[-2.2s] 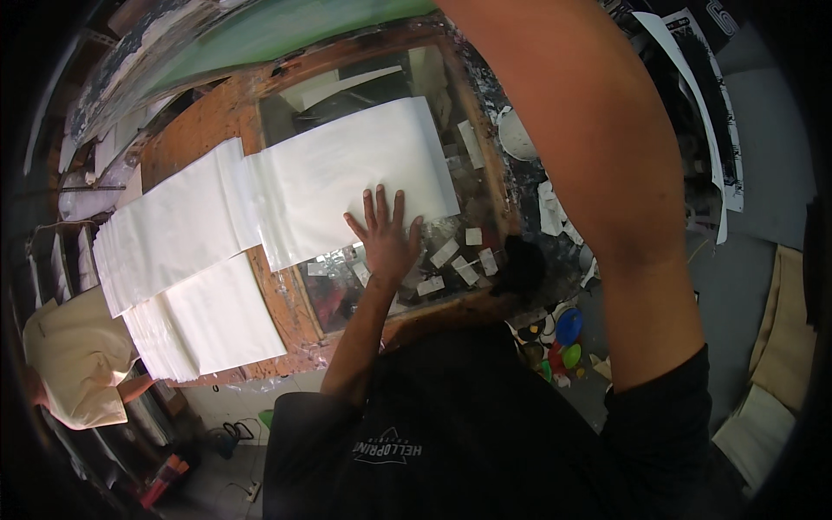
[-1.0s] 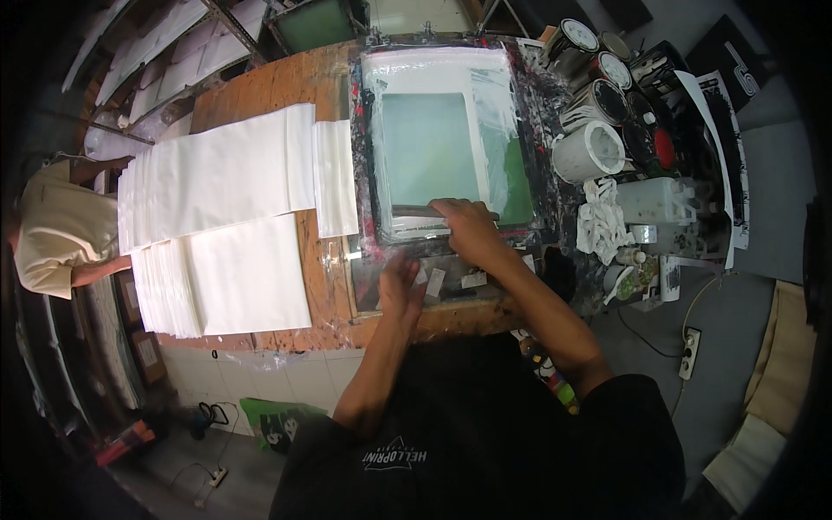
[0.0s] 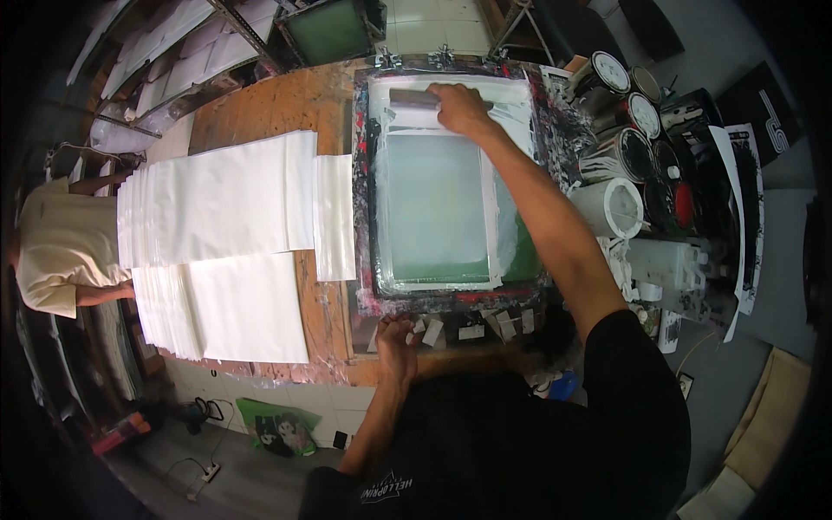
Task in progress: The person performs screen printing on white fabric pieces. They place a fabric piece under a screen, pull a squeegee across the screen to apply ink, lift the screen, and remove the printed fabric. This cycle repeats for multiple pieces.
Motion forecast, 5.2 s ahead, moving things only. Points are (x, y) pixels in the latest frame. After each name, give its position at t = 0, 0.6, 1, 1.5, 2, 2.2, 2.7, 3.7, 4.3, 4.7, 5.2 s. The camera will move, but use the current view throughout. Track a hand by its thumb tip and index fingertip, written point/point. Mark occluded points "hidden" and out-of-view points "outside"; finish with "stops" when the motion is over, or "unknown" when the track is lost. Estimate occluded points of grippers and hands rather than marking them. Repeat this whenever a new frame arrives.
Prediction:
green mesh printing screen in ink-stained frame: (451, 186) (457, 194) (465, 153) (443, 97) (468, 149) (479, 192) (460, 185) (471, 192) (467, 194) (455, 197) (446, 192)
wooden squeegee: (435, 100) (438, 72) stops
white fabric piece: (334, 217) (334, 217) (334, 217) (414, 216) (205, 262) (198, 274) (198, 274) hidden hidden hidden hidden
small white cloth wad: hidden hidden hidden hidden hidden hidden (649, 124) (454, 156) stops
translucent plastic solvent jug: (666, 264) (666, 264) (666, 264) (666, 264) (666, 264) (666, 264) (670, 266) (678, 271) (665, 263) (542, 188) (542, 178)
left hand: (401, 324)/(396, 314) (389, 339)/(382, 326) (349, 262)/(353, 245) (358, 219)/(356, 211) (283, 254)/(265, 228) (380, 326)/(380, 300) (383, 322)/(383, 320) (374, 311)/(388, 307) (377, 307)/(389, 305) (383, 313)/(393, 314) (388, 317)/(408, 315)
right hand: (443, 112)/(428, 95) (463, 43)/(457, 20) (555, 271)/(580, 168) (590, 140)/(609, 93) (542, 201)/(566, 177) (581, 227)/(584, 213) (647, 122)/(645, 119) (659, 269)/(698, 283) (649, 263)/(680, 279) (531, 204)/(549, 162) (482, 165)/(478, 135)

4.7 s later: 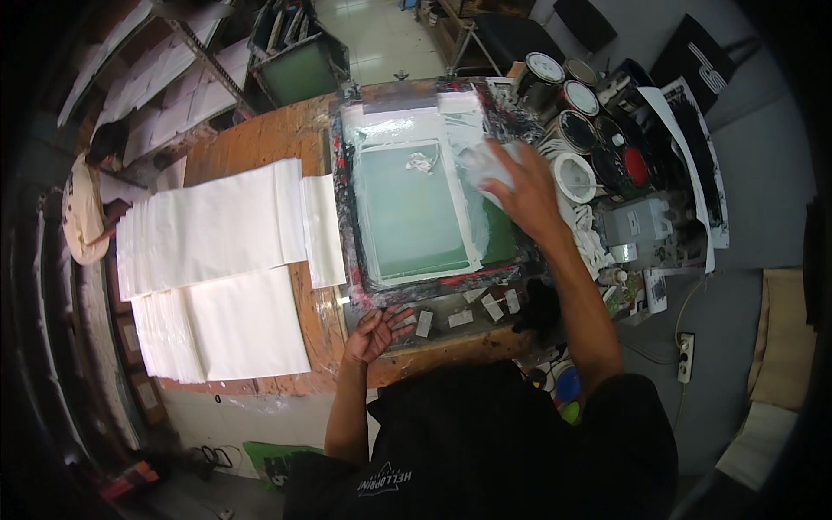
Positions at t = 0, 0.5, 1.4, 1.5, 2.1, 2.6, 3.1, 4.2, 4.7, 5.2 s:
small white cloth wad: (420, 162) (420, 162) (420, 162) (420, 162) (420, 162) (420, 162) (420, 162) (443, 221) (422, 178) (394, 163)
translucent plastic solvent jug: (497, 169) (496, 168) (486, 178) (486, 177) (478, 135) (495, 162) (652, 227) (625, 216) stops
left hand: (377, 313)/(386, 312) (382, 316)/(399, 312) (380, 314)/(396, 312) (378, 313)/(396, 313) (388, 309)/(411, 305) (383, 312)/(405, 308) (365, 310)/(381, 304) (374, 325)/(403, 313) (374, 322)/(404, 312) (378, 319)/(400, 318)
right hand: (490, 184)/(497, 145) (446, 166)/(439, 143) (443, 160)/(440, 136) (446, 158)/(442, 133) (444, 147)/(428, 130) (459, 150)/(452, 120) (651, 232)/(678, 231) (452, 227)/(439, 225) (436, 195)/(423, 187) (407, 175)/(394, 174)

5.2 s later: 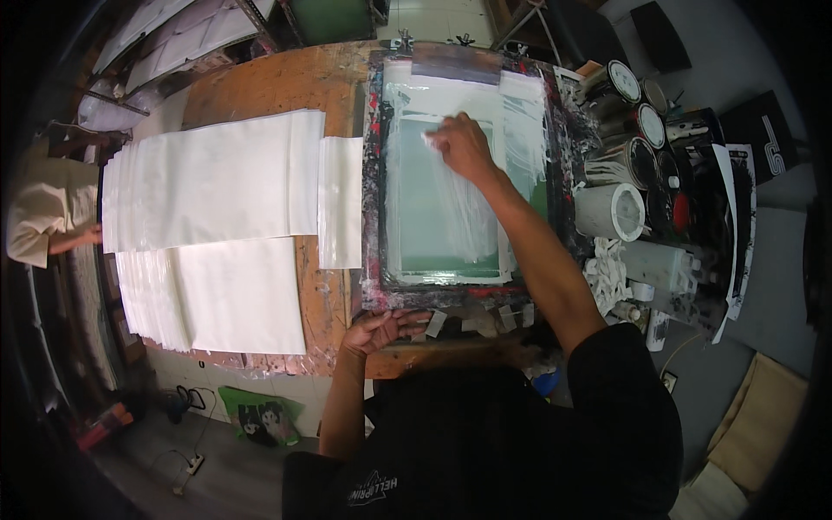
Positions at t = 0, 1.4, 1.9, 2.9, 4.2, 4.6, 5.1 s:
small white cloth wad: (432, 139) (458, 238) (446, 128) (453, 227) (447, 235) (415, 152) (471, 245)
right hand: (442, 154)/(428, 150) (466, 237)/(449, 232) (444, 138)/(438, 136) (455, 229)/(448, 222) (450, 244)/(444, 239) (425, 161)/(412, 159) (475, 247)/(468, 245)

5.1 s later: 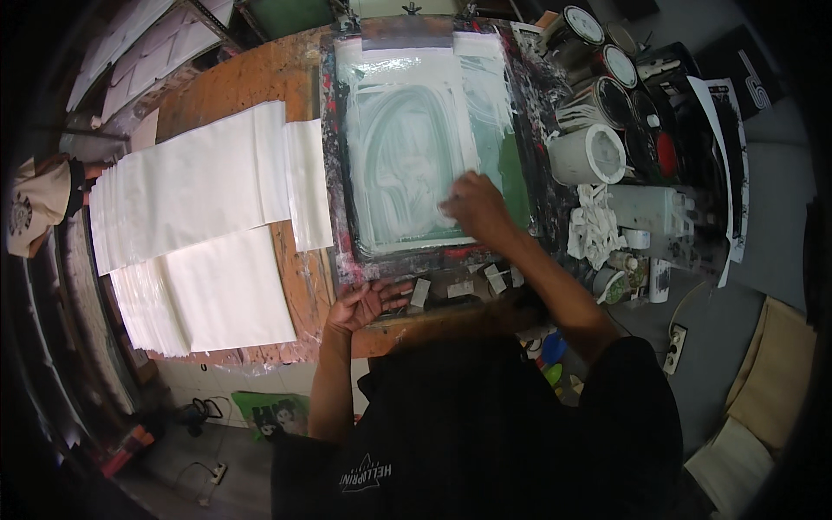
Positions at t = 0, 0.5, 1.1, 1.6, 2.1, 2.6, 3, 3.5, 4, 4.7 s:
green mesh printing screen in ink-stained frame: (429, 146) (430, 143) (425, 143) (424, 143) (426, 145) (425, 142) (429, 139) (423, 143) (431, 142) (450, 144)
small white cloth wad: (447, 208) (436, 199) (371, 114) (425, 93) (383, 211) (363, 140) (439, 215) (583, 60) (665, 163) (653, 216)
left hand: (361, 284)/(396, 279) (365, 284)/(398, 279) (363, 291)/(396, 283) (362, 286)/(394, 279) (353, 279)/(385, 274) (357, 286)/(385, 276) (354, 285)/(383, 281) (354, 283)/(380, 274) (348, 288)/(368, 273) (334, 274)/(360, 266)
right hand: (453, 210)/(446, 209) (440, 216)/(434, 214) (378, 123)/(370, 122) (429, 104)/(424, 104) (397, 233)/(399, 234) (375, 151)/(375, 153) (440, 213)/(443, 213) (579, 66)/(583, 61) (658, 166)/(663, 154) (651, 213)/(635, 222)

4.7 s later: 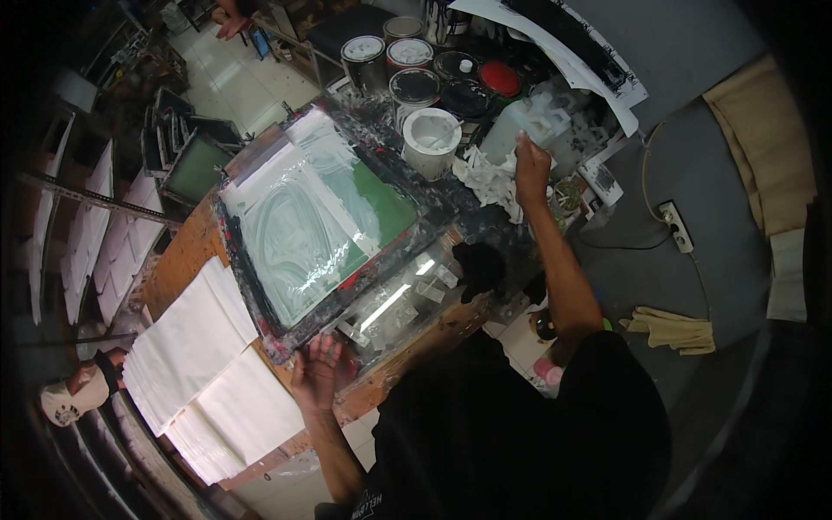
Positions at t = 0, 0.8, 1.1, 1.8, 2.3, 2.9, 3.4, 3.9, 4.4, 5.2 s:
green mesh printing screen in ink-stained frame: (318, 218) (313, 216) (312, 216) (306, 213) (304, 223) stops
small white cloth wad: (523, 138) (443, 215) (413, 228) (432, 223) hidden hidden hidden hidden hidden hidden
left hand: (293, 355)/(308, 340) (244, 348)/(267, 330) (244, 348)/(271, 334) (249, 350)/(272, 334) (287, 359)/(310, 341) (290, 368)/(308, 345) (290, 366)/(306, 343) (293, 364)/(321, 353) (294, 354)/(320, 339) (295, 351)/(319, 338)
right hand: (517, 137)/(513, 156) (449, 221)/(447, 208) (416, 226)/(411, 213) (434, 199)/(424, 192) unknown

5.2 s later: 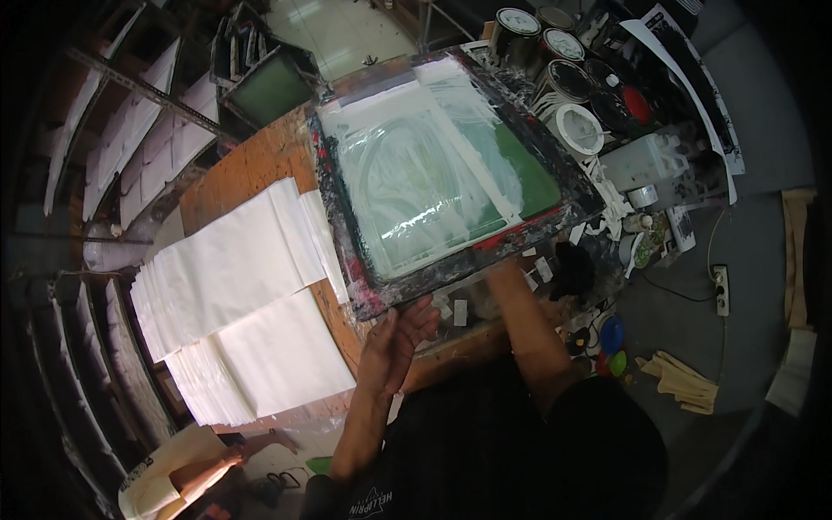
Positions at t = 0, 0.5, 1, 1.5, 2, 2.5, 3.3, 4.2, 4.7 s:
green mesh printing screen in ink-stained frame: (435, 175) (436, 180) (436, 188) (437, 187) (435, 178) (420, 173) (393, 162) (412, 138) (360, 444)
left hand: (389, 310)/(416, 301) (384, 313)/(408, 300) (384, 319)/(408, 305) (383, 319)/(409, 309) (388, 311)/(411, 297) (366, 307)/(393, 296) (336, 291)/(355, 272) (338, 260)/(367, 247) (471, 477)/(479, 443)

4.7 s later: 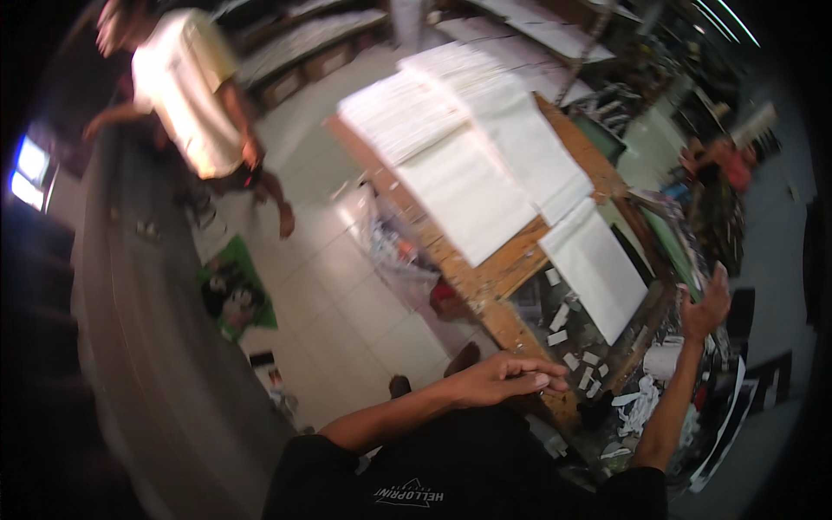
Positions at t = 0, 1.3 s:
green mesh printing screen in ink-stained frame: (673, 247) (441, 289)
left hand: (543, 379)/(564, 370) (349, 415)/(348, 403)

